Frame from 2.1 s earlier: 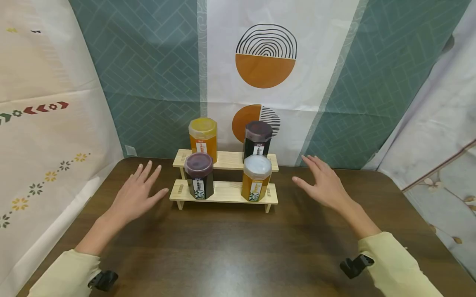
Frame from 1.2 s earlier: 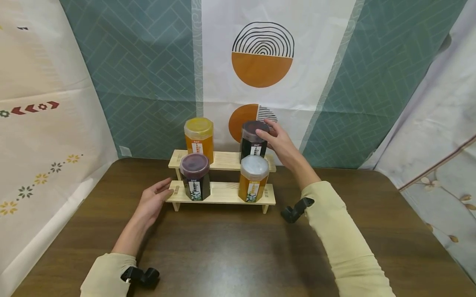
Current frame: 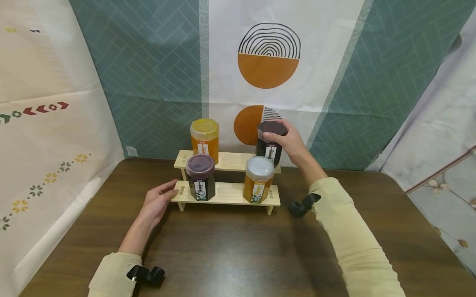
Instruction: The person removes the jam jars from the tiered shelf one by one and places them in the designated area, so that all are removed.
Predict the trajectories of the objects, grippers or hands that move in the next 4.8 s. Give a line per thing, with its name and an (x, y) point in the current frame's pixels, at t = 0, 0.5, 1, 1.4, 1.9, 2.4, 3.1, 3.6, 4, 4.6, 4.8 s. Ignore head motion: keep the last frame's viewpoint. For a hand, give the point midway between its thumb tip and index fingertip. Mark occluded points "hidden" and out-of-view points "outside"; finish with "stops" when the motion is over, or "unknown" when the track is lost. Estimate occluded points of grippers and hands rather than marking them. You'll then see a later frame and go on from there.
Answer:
dark jam jar with dark lid: (271, 143) (292, 143) (301, 155) (297, 169) (293, 175) (290, 178) stops
orange jam jar with yellow lid: (205, 139) (205, 139) (205, 139) (205, 139) (205, 139) (205, 139) (205, 139) (206, 141) (210, 138) (245, 129) (262, 131)
right hand: (266, 127) (289, 126) (299, 139) (296, 154) (293, 164) (288, 130) (211, 122) (198, 129) (203, 123) (238, 110) (256, 112)

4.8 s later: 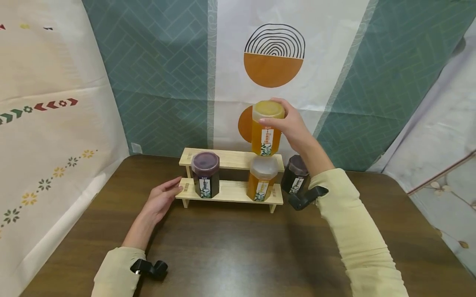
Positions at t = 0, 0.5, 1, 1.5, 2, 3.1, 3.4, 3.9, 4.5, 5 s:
orange jam jar with yellow lid: (267, 129) (307, 139) (332, 154) (331, 170) (327, 178) stops
orange jam jar with white lid: (262, 179) (262, 179) (262, 179) (262, 179) (262, 179) (262, 179) (262, 178) (263, 178) (274, 179) (298, 182)
right hand: (262, 110) (304, 123) (331, 140) (330, 159) (328, 172) (283, 162) (264, 165) (260, 167) (272, 169) (297, 172)

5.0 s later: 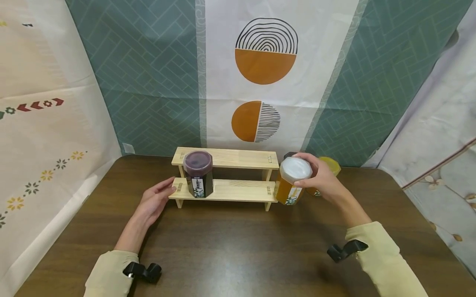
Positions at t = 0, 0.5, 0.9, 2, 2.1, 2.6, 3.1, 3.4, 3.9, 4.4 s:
orange jam jar with white lid: (292, 181) (297, 193) stops
dark jam jar with purple lid: (199, 174) (199, 174) (199, 174) (199, 174) (199, 174) (200, 173) (201, 174) (206, 178) (222, 176) (251, 164)
right hand: (291, 171) (297, 184) (298, 185) (227, 159) (219, 158) (194, 155) (192, 163) (198, 165) (215, 164) (247, 149)

